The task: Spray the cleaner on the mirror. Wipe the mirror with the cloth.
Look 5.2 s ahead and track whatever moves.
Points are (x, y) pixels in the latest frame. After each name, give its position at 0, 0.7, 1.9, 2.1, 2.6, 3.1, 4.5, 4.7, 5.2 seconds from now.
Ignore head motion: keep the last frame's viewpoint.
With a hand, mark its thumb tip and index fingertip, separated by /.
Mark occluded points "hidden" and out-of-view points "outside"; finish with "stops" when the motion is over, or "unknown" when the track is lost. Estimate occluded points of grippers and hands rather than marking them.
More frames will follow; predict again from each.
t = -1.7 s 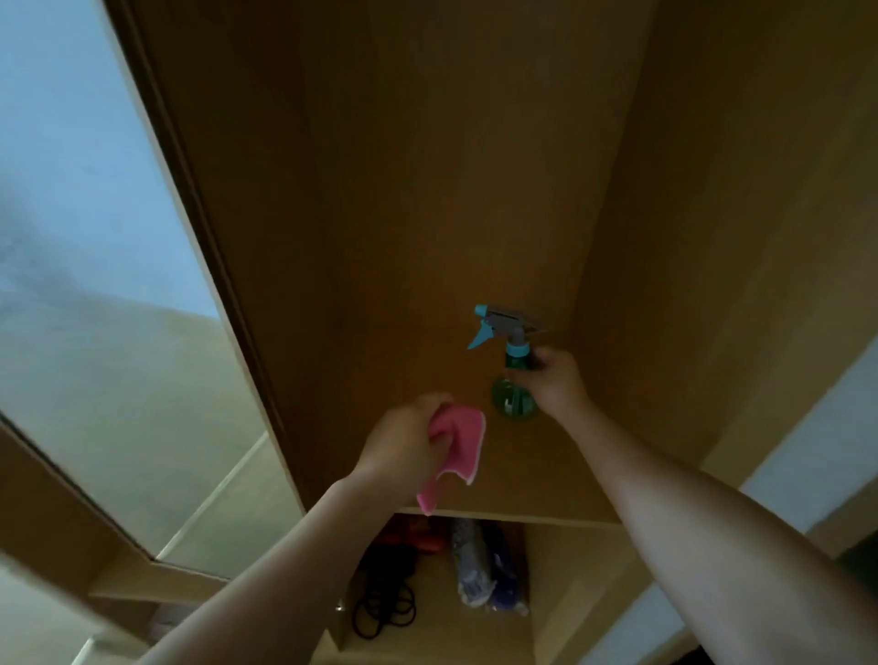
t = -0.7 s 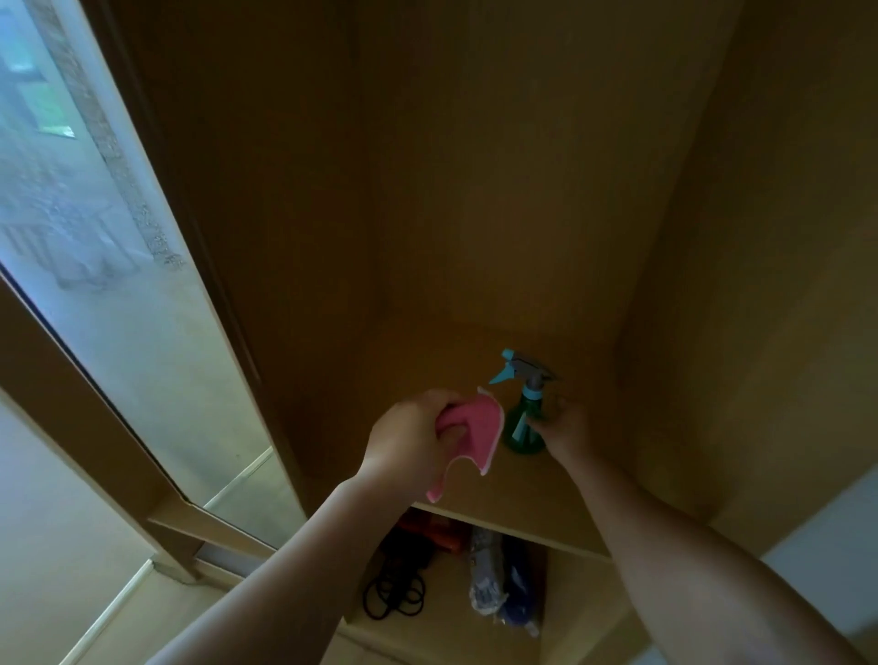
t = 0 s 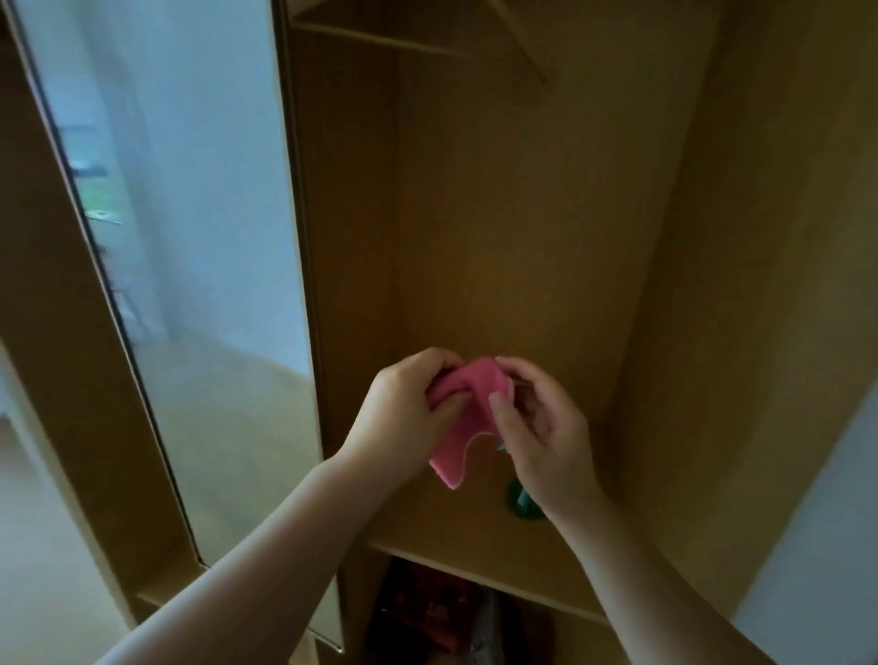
pink cleaning cloth: (469, 409) outside (68, 132) (70, 98) outside outside (272, 68) (269, 119) (268, 83)
left hand: (468, 389)/(472, 369) outside (28, 111)/(36, 114) (34, 90)/(43, 85) outside outside (39, 14)/outside (42, 26)/(70, 61) (44, 32)/(66, 63)
right hand: (492, 396)/(486, 362) outside (107, 38)/(74, 44) outside/(88, 2) outside outside (233, 30)/outside (240, 107)/(257, 52) (234, 61)/outside

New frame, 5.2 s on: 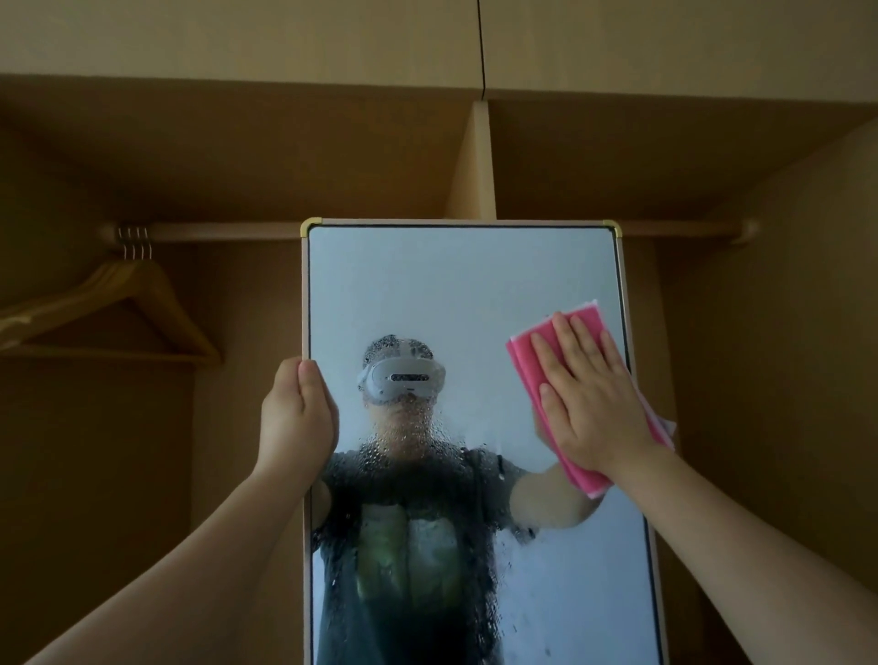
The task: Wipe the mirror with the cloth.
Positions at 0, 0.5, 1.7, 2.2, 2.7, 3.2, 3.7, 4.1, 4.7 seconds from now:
pink cleaning cloth: (586, 398) (571, 325) (554, 348) (530, 436) (528, 446) (518, 416) (501, 319) (493, 295) (479, 356)
left hand: (305, 361)/(323, 388) (301, 362)/(322, 389) (302, 362)/(320, 391) (302, 364)/(319, 393) (306, 416)/(324, 453) stops
right hand: (541, 381)/(541, 332) (529, 299)/(532, 256) (510, 328)/(519, 282) (481, 427)/(486, 372) (483, 453)/(470, 396) (476, 412)/(465, 359) (458, 304)/(458, 260) (450, 278)/(455, 232) (433, 347)/(442, 299)

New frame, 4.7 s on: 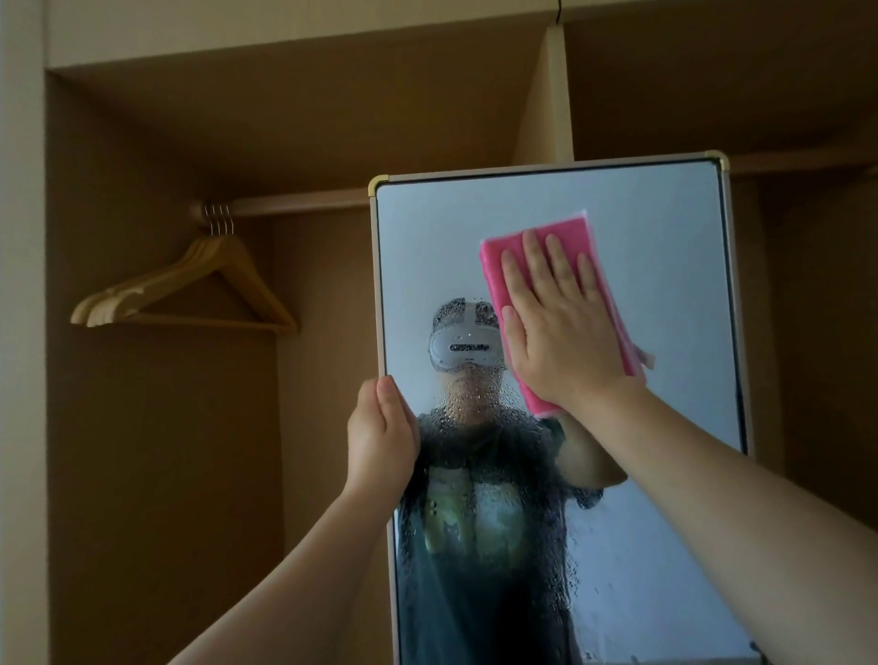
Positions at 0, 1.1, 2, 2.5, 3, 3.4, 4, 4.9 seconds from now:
pink cleaning cloth: (557, 313) (528, 364) (497, 255) (488, 347) (481, 366) (457, 291) (447, 263) (447, 346)
left hand: (378, 377)/(401, 408) (377, 379)/(400, 410) (377, 381)/(401, 411) (379, 380)/(400, 410) (379, 380)/(402, 408) (378, 382)/(401, 410) (383, 397)/(404, 428) (383, 474)/(404, 503)
right hand: (508, 303)/(515, 253) (476, 358)/(470, 306) (445, 246)/(449, 194) (429, 343)/(431, 288) (422, 360)/(419, 303) (396, 282)/(393, 229) (387, 257)/(390, 204) (391, 343)/(394, 284)

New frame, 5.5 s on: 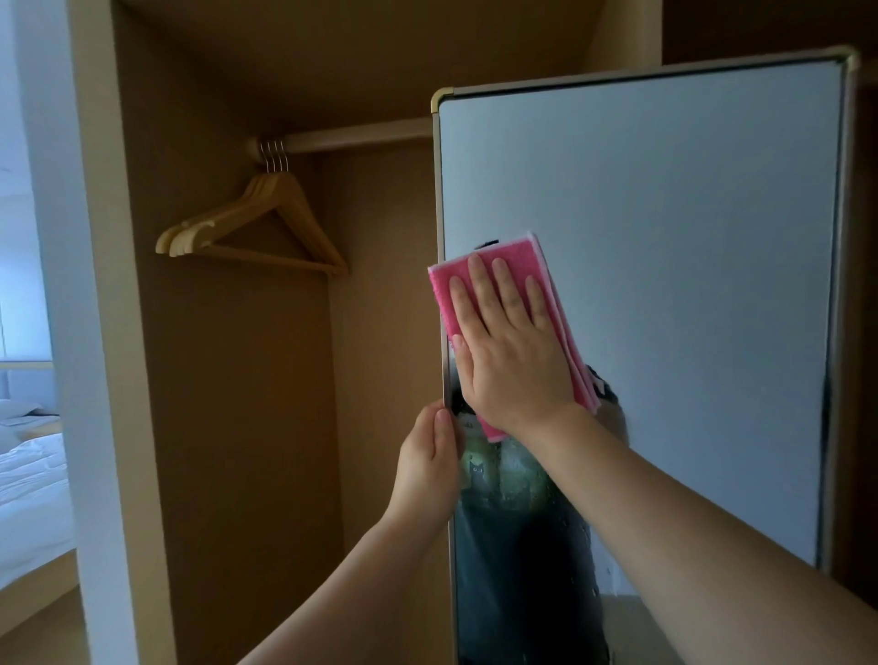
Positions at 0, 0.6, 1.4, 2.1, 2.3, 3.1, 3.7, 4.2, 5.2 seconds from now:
pink cleaning cloth: (509, 336) (508, 364) (500, 405) (504, 506) (506, 522) (535, 487) (574, 406) (607, 473) (644, 506)
left hand: (442, 409)/(464, 435) (443, 470)/(466, 475) (446, 474)/(467, 482) (444, 482)/(467, 486) (442, 484)/(465, 490) (445, 476)/(465, 485) (446, 472)/(457, 500) stops
right hand: (455, 332)/(459, 271) (465, 366)/(462, 306) (456, 405)/(462, 345) (456, 511)/(467, 451) (460, 526)/(468, 467) (497, 485)/(491, 425) (529, 396)/(533, 339) (565, 459)/(580, 403) (598, 487)/(613, 428)

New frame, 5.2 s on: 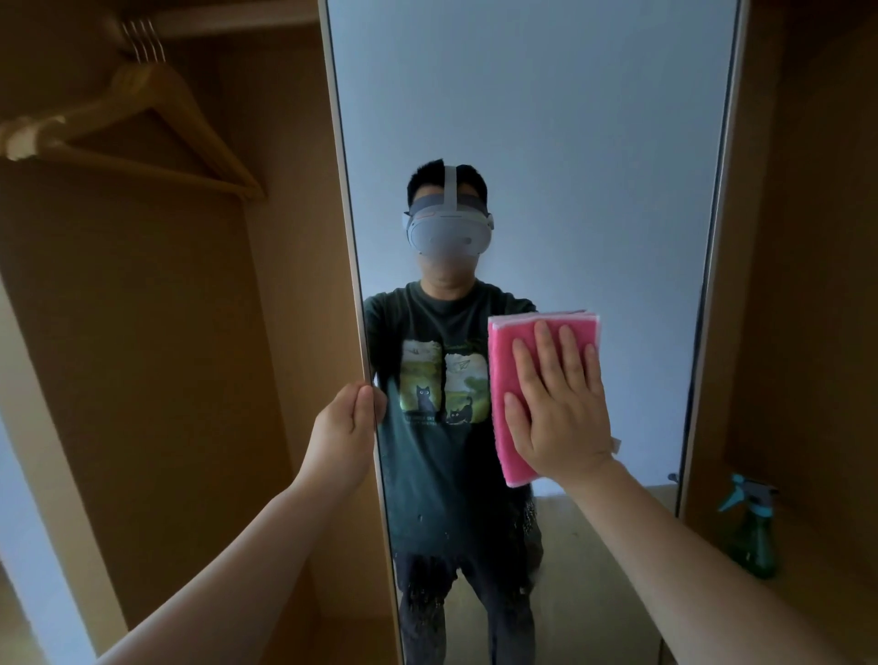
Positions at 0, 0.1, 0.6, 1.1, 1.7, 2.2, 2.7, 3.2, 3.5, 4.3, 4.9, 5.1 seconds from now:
pink cleaning cloth: (547, 398) (551, 376) (565, 302) (578, 318) (618, 421) (636, 393) (652, 286) (653, 280) (651, 334) (640, 429) stops
left hand: (360, 385)/(381, 410) (362, 386)/(381, 410) (362, 385)/(382, 409) (363, 385)/(382, 408) (363, 386)/(382, 409) (363, 386)/(384, 410) (363, 386)/(383, 410) (363, 386)/(383, 412) (365, 385)/(384, 411) (360, 392)/(386, 411) (366, 411)/(399, 437) (366, 429)/(404, 452)
right hand: (509, 386)/(523, 330) (512, 364)/(526, 307) (520, 290)/(535, 230) (539, 305)/(557, 247) (587, 408)/(614, 358) (605, 373)/(633, 321) (614, 264)/(646, 205) (614, 267)/(648, 208) (614, 319)/(644, 262) (606, 419)/(635, 366) stops

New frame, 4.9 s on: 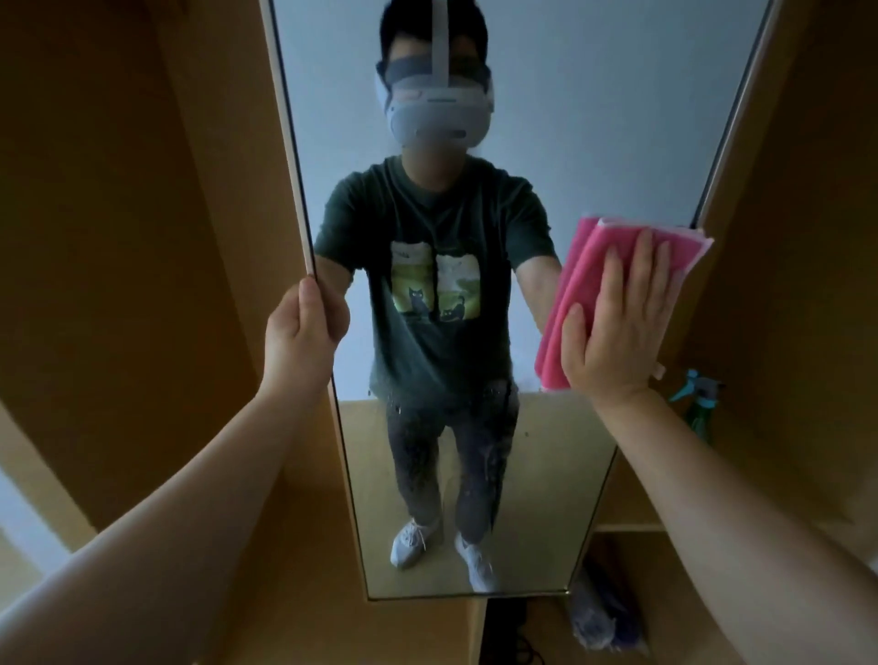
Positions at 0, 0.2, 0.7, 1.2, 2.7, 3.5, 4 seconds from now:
pink cleaning cloth: (620, 304) (619, 308) (617, 309) (607, 349) (566, 402) (552, 358) (524, 429)
left hand: (306, 277)/(345, 307) (308, 299)/(351, 325) (318, 346)/(346, 368) (324, 421)/(360, 438) (331, 452)/(355, 458) stops
right hand: (583, 292)/(623, 237) (580, 293)/(621, 237) (581, 293)/(619, 233) (573, 344)/(605, 286) (532, 399)/(550, 344) (513, 363)/(530, 302) (492, 435)/(502, 385)

